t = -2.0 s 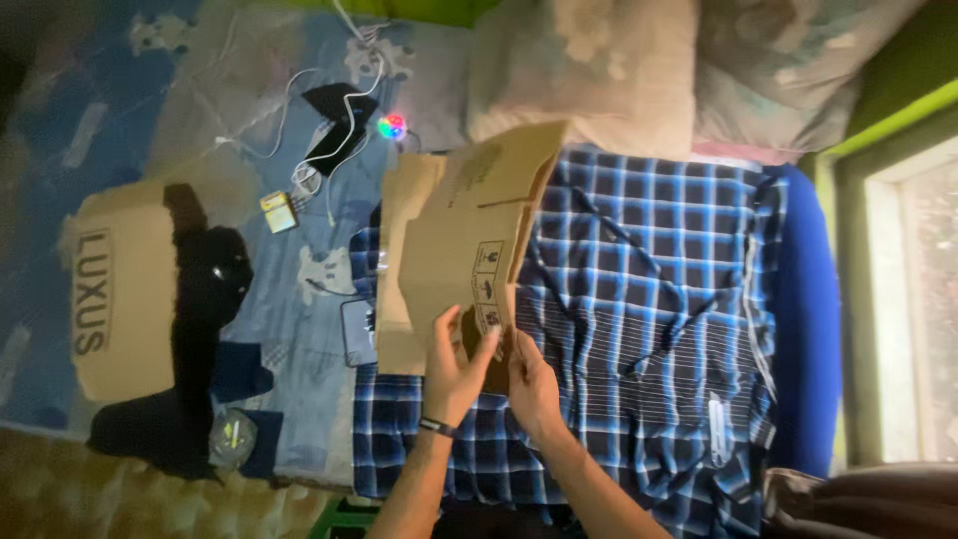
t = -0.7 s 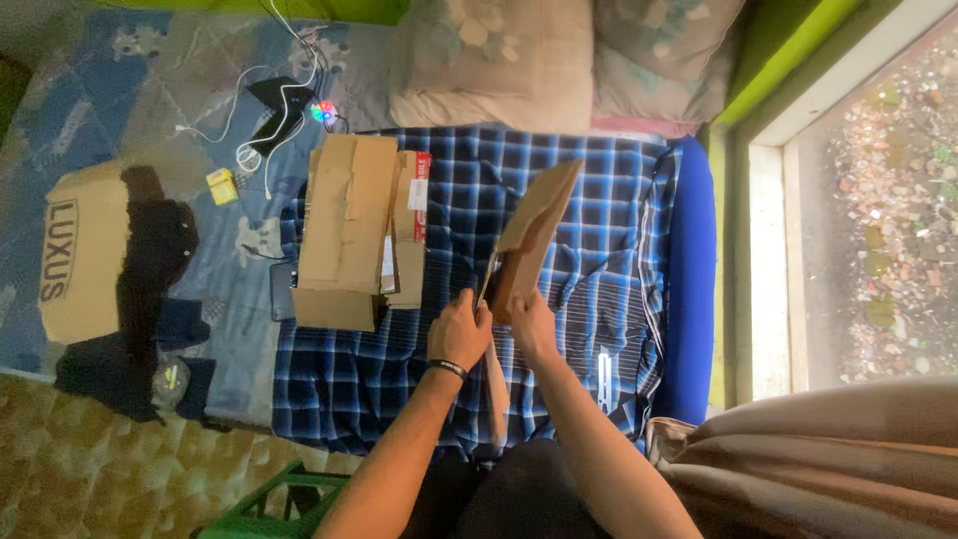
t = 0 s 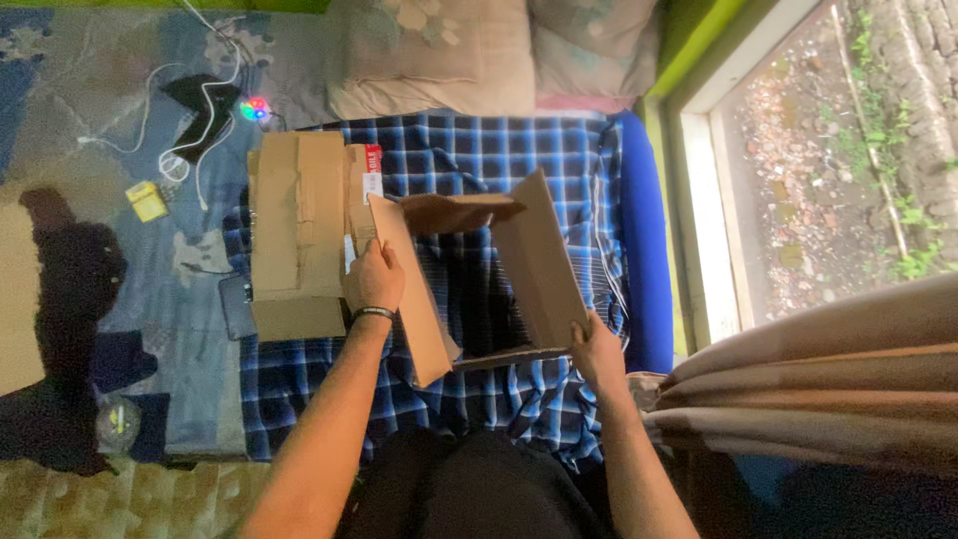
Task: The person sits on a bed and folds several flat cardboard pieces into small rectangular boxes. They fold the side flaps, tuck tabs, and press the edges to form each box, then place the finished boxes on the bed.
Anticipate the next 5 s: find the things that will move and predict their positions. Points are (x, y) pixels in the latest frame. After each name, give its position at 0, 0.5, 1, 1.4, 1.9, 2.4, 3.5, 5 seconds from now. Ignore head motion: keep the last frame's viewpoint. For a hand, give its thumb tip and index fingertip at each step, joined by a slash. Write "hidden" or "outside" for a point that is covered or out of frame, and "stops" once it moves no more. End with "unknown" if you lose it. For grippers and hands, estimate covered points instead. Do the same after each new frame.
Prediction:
large cardboard box with handling symbols: (479, 277) (497, 294) (488, 296) (484, 304) (488, 306) (484, 309) (463, 301) (477, 310)
left hand: (389, 245)/(383, 253) (435, 321)/(446, 300) (433, 348)/(433, 316) (431, 367)/(423, 336) (425, 380)/(409, 334) (432, 389)/(407, 337) (439, 369)/(434, 329) (442, 380)/(391, 325)
right hand: (574, 321)/(579, 308) (581, 337)/(602, 321) (494, 340)/(491, 325) (473, 329)/(472, 304) (478, 301)/(470, 275) (507, 315)/(524, 280) (434, 288)/(448, 271) (522, 246)/(532, 201)

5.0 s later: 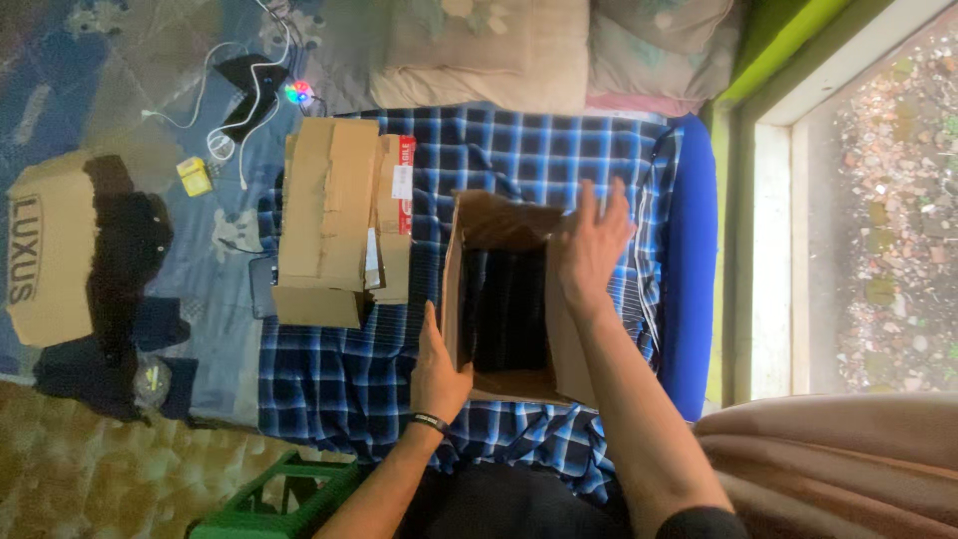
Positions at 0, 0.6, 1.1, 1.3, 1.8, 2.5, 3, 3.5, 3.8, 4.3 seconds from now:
large cardboard box with handling symbols: (512, 299) (489, 275) (472, 254) (459, 245) (502, 268) (540, 262) (540, 262) hidden hidden hidden
flattened cardboard bundle with orange Shopee print: (341, 217) (341, 217) (341, 217) (341, 217) (374, 250) (394, 229) (457, 229) (516, 264) (510, 257) (428, 256)
small flattened cardboard with fragile tape and white labels: hidden hidden hidden hidden hidden (285, 176) (285, 176) (379, 246) (369, 242) (361, 201)
left hand: (470, 366)/(423, 303) (465, 301)/(445, 282) (488, 274)/(473, 247) (468, 278)/(456, 245) (368, 284)/(338, 275) (422, 314)/(398, 294) (454, 314)/(448, 290) (369, 306)/(339, 300) (355, 298)/(336, 287) (428, 320)/(408, 279)
right hand: (571, 233)/(588, 183) (535, 302)/(534, 271) (505, 332)/(488, 275) (517, 299)/(509, 254) (565, 291)/(567, 275) (436, 288)/(455, 263) (526, 285)/(531, 266) (596, 312)/(602, 308) (594, 313)/(596, 313) (504, 313)/(518, 311)

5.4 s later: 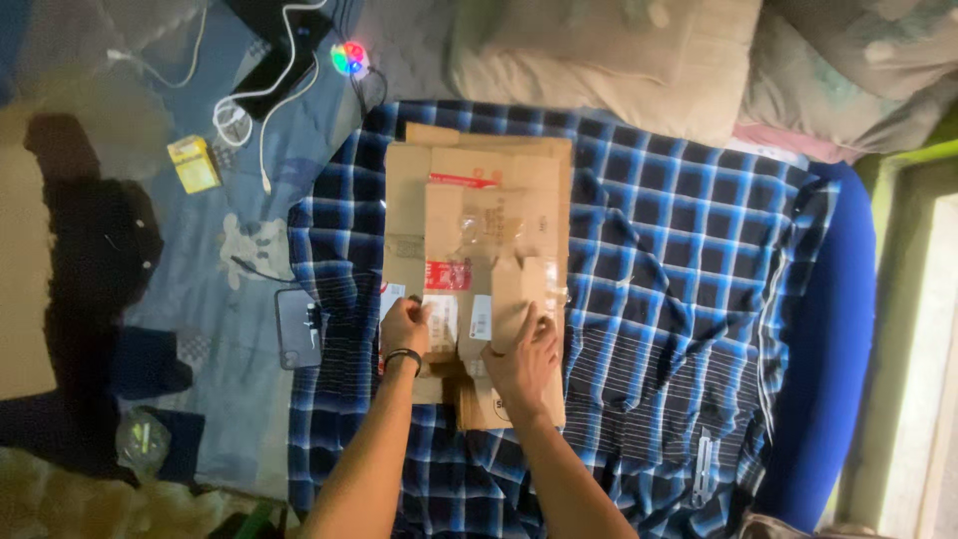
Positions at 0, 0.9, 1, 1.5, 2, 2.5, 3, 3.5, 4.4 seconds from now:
small flattened cardboard with fragile tape and white labels: (486, 269) (505, 345) stops
small narrow plain cardboard box: (519, 299) (584, 327) (603, 327) (582, 299) (583, 296) (617, 343) (641, 396) (675, 410) (709, 466)
left hand: (433, 300)/(417, 304) (592, 300)/(575, 279) (602, 291)/(581, 278) (569, 241)/(582, 255) (566, 241)/(585, 261) (592, 285)/(573, 262) (610, 404)/(654, 356) (640, 436)/(688, 382) (686, 502)/(737, 507)
right hand: (486, 347)/(537, 304) (604, 354)/(597, 316) (628, 341)/(602, 319) (692, 341)/(652, 326) (664, 353)/(652, 309) (670, 371)/(642, 341) (713, 412)/(656, 369) (782, 441)/(723, 374) outside/(830, 493)

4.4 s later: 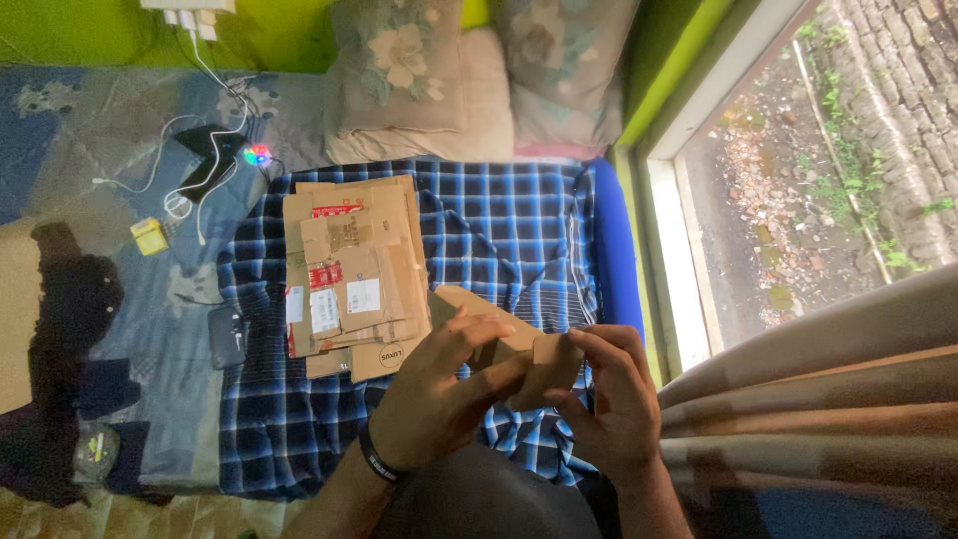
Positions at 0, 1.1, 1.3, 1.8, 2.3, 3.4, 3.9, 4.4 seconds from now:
small narrow plain cardboard box: (506, 344) (489, 308) (488, 309) (499, 313) (503, 296) (491, 289) (540, 324) (539, 324)
left hand: (513, 387)/(524, 362) (510, 357)/(520, 311) (506, 360)/(523, 314) (514, 367)/(532, 327) (506, 372)/(531, 327) (486, 276)/(455, 224) (518, 369)/(515, 303) (523, 369)/(528, 304)
right hand: (547, 390)/(575, 334) (565, 339)/(559, 320) (568, 340)/(560, 319) (576, 348)/(560, 321) (565, 342)/(542, 325) (520, 394)/(523, 376) (552, 351)/(588, 297) (545, 336)/(543, 324)

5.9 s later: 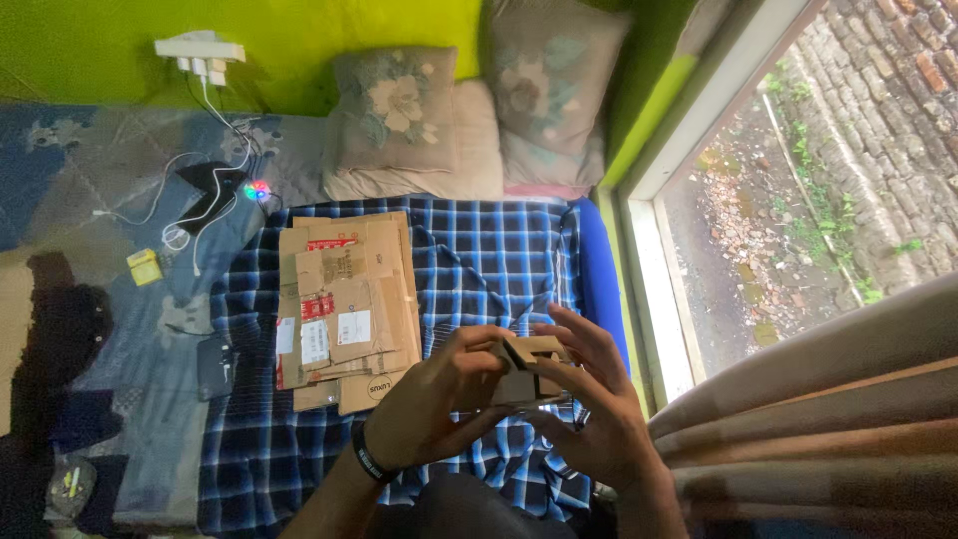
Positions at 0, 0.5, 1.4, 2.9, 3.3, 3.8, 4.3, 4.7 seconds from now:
small narrow plain cardboard box: (518, 371) (520, 385) (512, 384) (526, 395) (507, 378) (501, 371) (500, 373) (522, 398)
left hand: (510, 413)/(504, 358) (506, 430)/(513, 375) (508, 437)/(499, 366) (518, 450)/(531, 411) (530, 442)/(538, 414) (528, 453)/(497, 438) (526, 461)/(498, 446) (522, 442)/(512, 395)
right hand: (517, 414)/(526, 360) (523, 438)/(525, 379) (531, 418)/(549, 379) (562, 434)/(562, 395) (558, 431)/(556, 399) (548, 429)/(546, 416) (555, 419)/(582, 363) (555, 382)/(550, 350)

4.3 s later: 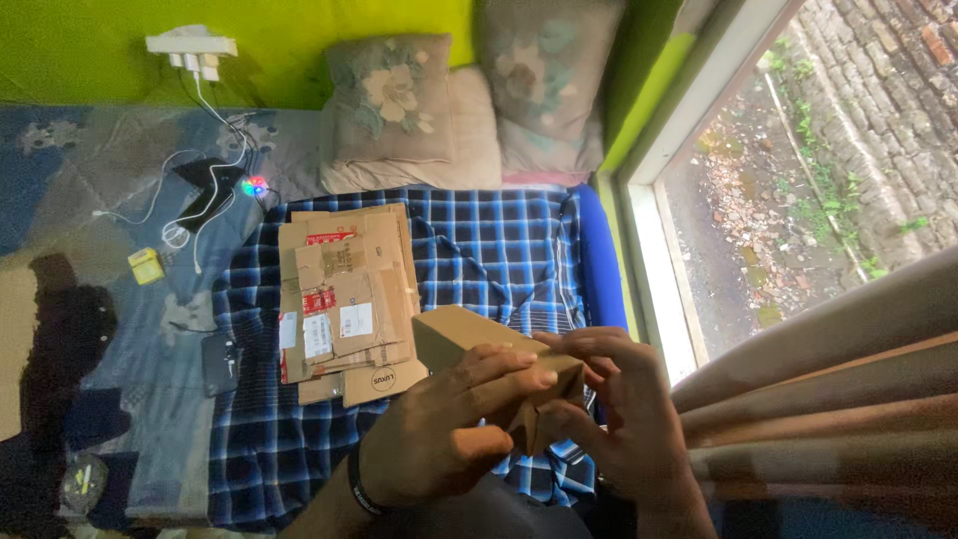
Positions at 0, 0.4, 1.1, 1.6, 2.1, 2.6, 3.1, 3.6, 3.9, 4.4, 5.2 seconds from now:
small narrow plain cardboard box: (498, 362) (523, 387) (506, 367) (488, 352) (504, 363) (520, 395) (531, 382) (519, 392) (533, 391) (538, 368) (490, 377)
left hand: (526, 447)/(499, 433) (523, 429)/(511, 384) (525, 428)/(512, 385) (519, 429)/(505, 393) (519, 431)/(531, 404) (508, 443)/(520, 409) (510, 416)/(512, 366) (515, 384)/(489, 333) (512, 378)/(484, 354) (502, 432)/(477, 425) (267, 440)/(269, 439)
right hand: (554, 405)/(579, 350) (553, 370)/(548, 340) (542, 418)/(543, 384) (535, 396)/(536, 383) (542, 397)/(558, 337) (535, 444)/(535, 351) (532, 416)/(541, 349) (536, 402)/(544, 343) (526, 402)/(551, 377) (527, 387)/(542, 369) (308, 382)/(332, 372)

